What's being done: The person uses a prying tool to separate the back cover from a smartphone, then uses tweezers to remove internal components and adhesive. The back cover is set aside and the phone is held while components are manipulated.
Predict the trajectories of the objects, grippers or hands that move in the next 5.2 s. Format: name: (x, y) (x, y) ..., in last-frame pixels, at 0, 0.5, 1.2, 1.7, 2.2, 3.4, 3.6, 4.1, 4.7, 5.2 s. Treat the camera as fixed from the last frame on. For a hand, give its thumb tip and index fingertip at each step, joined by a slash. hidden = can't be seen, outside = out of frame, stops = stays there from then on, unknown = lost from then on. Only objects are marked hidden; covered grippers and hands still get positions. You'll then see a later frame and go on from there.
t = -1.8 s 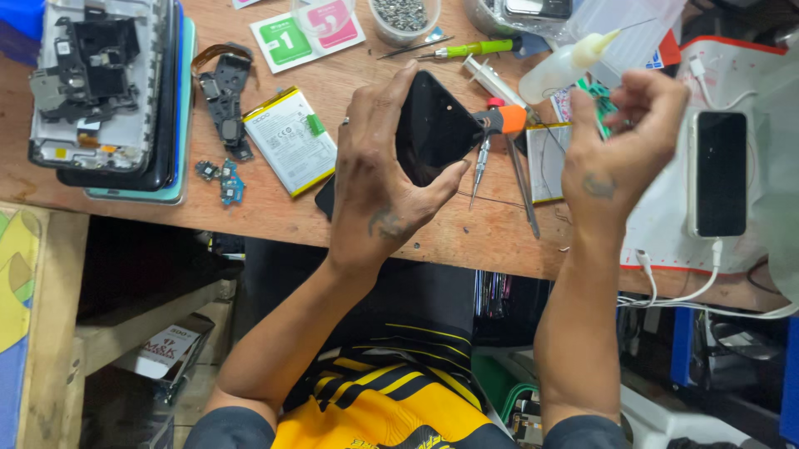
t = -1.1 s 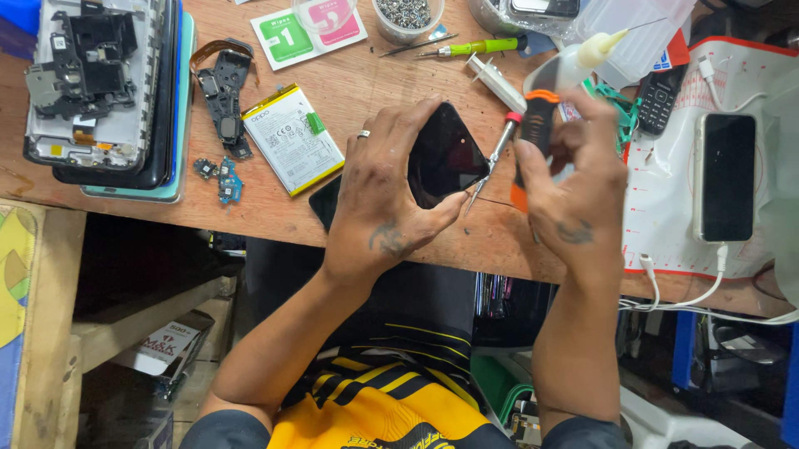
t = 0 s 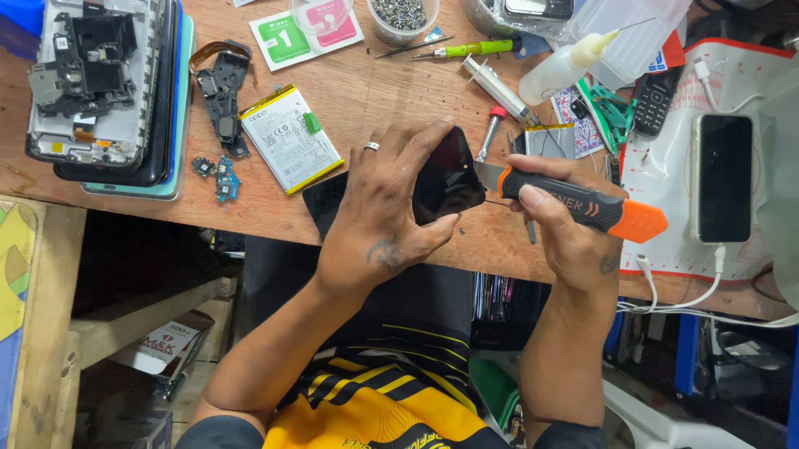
black smartphone: (427, 181) (425, 186) (430, 196) (431, 196) (437, 199) (437, 201) (439, 201) (440, 190) stops
orange and black prying tool: (572, 202) (573, 203) (579, 184) (576, 184) (576, 182) (591, 199) (593, 199) (606, 230) (593, 228) (588, 213)
left hand: (452, 221)/(446, 121) (452, 228)/(451, 123) (448, 233)/(460, 137) (449, 237)/(459, 140) (457, 241)/(468, 139) (457, 252)/(474, 150) (463, 245)/(469, 152) (464, 231)/(464, 139) (460, 231)/(461, 140) (457, 227)/(464, 144)
right hand: (532, 192)/(523, 163) (524, 196)/(522, 164) (535, 174)/(522, 164) (519, 176)/(510, 167) (526, 191)/(520, 166) (519, 219)/(517, 186) (518, 219)/(514, 184) (535, 197)/(531, 181) (522, 193)/(522, 179) (519, 190)/(516, 176)

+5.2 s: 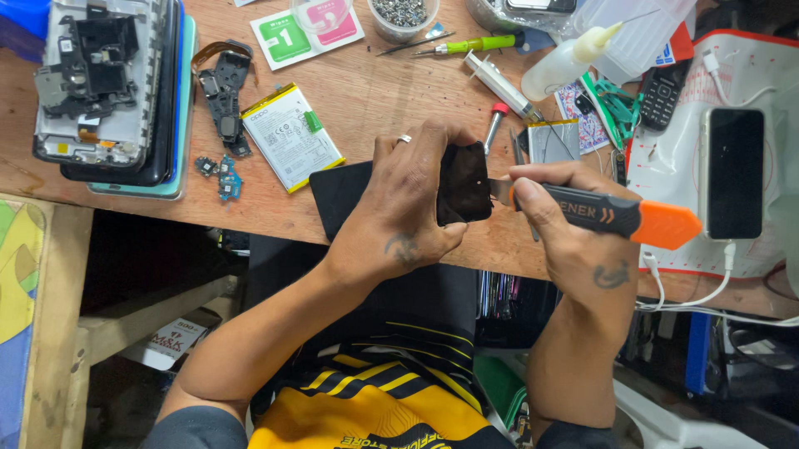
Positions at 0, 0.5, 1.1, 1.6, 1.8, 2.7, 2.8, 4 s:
orange and black prying tool: (594, 211) (585, 183) (587, 189) (576, 186) (583, 188) (593, 240) (589, 241) (613, 217)
right hand: (525, 188)/(522, 173) (534, 179)/(517, 167) (530, 209)/(518, 176) (525, 205)/(510, 177) (526, 213)/(511, 180) (524, 199)/(522, 182) (520, 199)/(521, 180) (527, 192)/(527, 175)

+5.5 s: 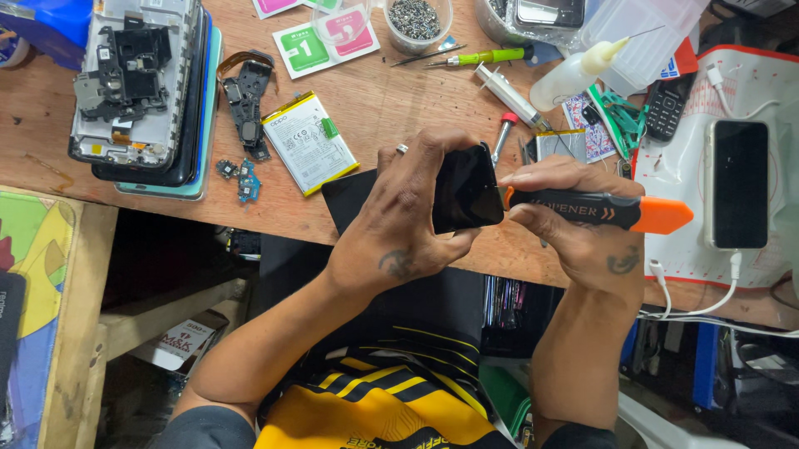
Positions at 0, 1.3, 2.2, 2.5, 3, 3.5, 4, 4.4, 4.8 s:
black smartphone: (444, 192) (455, 199) (451, 203) (453, 204) (453, 213) (451, 209) (456, 191) (448, 189) (443, 184)
orange and black prying tool: (589, 210) (585, 181) (581, 177) (582, 180) (583, 185) (583, 183) (587, 192) (592, 189) (573, 190)
left hand: (475, 229)/(472, 140) (479, 241)/(481, 139) (476, 241)/(482, 149) (475, 246)/(483, 152) (487, 248)/(495, 165) (481, 249)/(488, 157) (479, 232)/(470, 144) (478, 228)/(463, 140) (477, 225)/(456, 133)
right hand: (509, 217)/(520, 184) (535, 187)/(540, 160) (529, 187)/(540, 162) (527, 192)/(537, 166) (531, 203)/(536, 181) (531, 198)/(536, 172) (527, 186)/(540, 172) (542, 192)/(541, 180) (538, 183)/(537, 170)

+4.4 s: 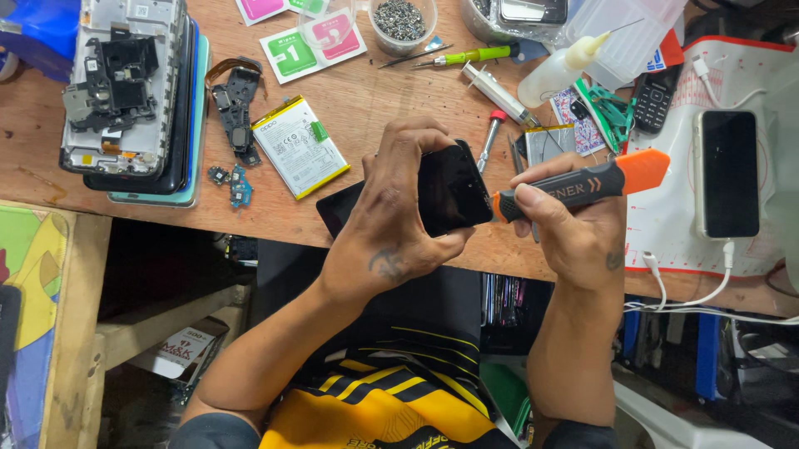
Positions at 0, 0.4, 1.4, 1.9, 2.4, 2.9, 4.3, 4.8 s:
black smartphone: (432, 193) (427, 188) (415, 178) (415, 166) (415, 163) (416, 163) (404, 155) (399, 154)
orange and black prying tool: (574, 188) (556, 190) (544, 226) (526, 241) (536, 213) (544, 227) (506, 238) (511, 219)
left hand: (464, 230)/(444, 145) (462, 228)/(437, 138) (460, 214)/(420, 120) (475, 181)/(407, 127) (487, 186)/(403, 119) (488, 186)/(409, 125) (471, 171)/(384, 117) (467, 173)/(375, 113)
right hand: (525, 193)/(525, 181) (521, 185)/(520, 171) (495, 210)/(516, 198) (485, 212)/(506, 206) (505, 194)/(503, 197) (504, 204)/(515, 197) (459, 217)/(470, 221) (475, 208)/(467, 202)

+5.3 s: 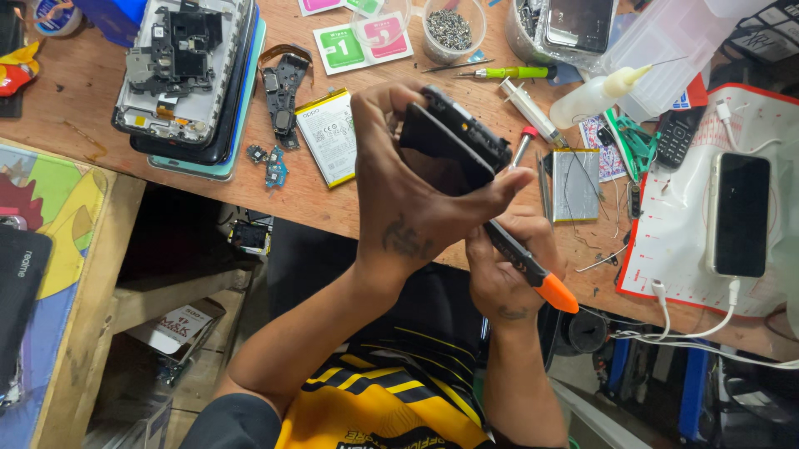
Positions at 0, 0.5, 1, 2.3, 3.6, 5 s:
black smartphone: (452, 150) (455, 163) (451, 173) (448, 200) (506, 225) (506, 222)
orange and black prying tool: (519, 257) (535, 245) (546, 248) (491, 181) hidden hidden
left hand: (529, 173)/(423, 114) (511, 193)/(419, 137) (508, 203)/(418, 148) (477, 237)/(411, 162) (510, 283)/(487, 180) (513, 279)/(474, 184)
right hand: (474, 220)/(496, 222) (489, 221)/(499, 231) (496, 230)/(508, 226) (510, 179)/(499, 152) (489, 274)/(507, 168) (486, 279)/(518, 165)

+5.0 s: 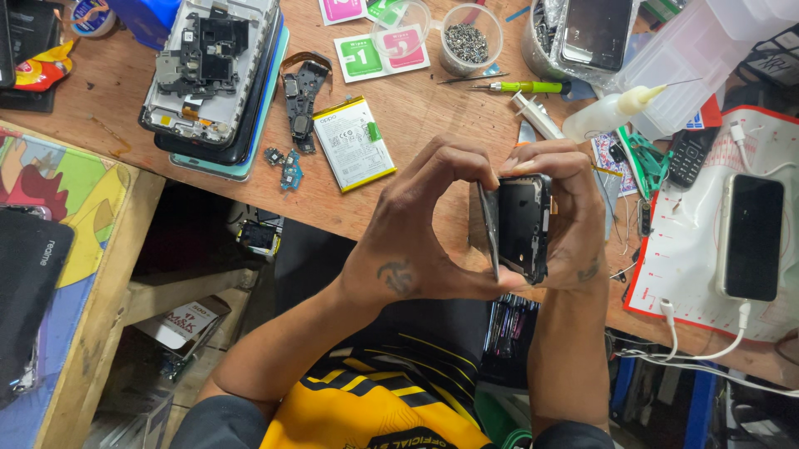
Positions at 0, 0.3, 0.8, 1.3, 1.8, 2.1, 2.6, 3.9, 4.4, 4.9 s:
black smartphone: (516, 228) (513, 225) (521, 226) (519, 226) (520, 215) (519, 213) (518, 213) (521, 207) (525, 204) (517, 202)
left hand: (521, 283)/(486, 189) (518, 282)/(490, 182) (524, 282)/(492, 183) (529, 281)/(485, 185) (521, 271)/(499, 167) (522, 267)/(492, 168) (517, 264)/(486, 176) (505, 292)/(497, 157) (502, 264)/(474, 167) (504, 260)/(467, 171)
right hand: (495, 283)/(529, 174) (490, 279)/(526, 170) (505, 279)/(532, 172) (504, 282)/(533, 173) (509, 276)/(527, 164) (505, 271)/(527, 164) (498, 260)/(527, 166) stops

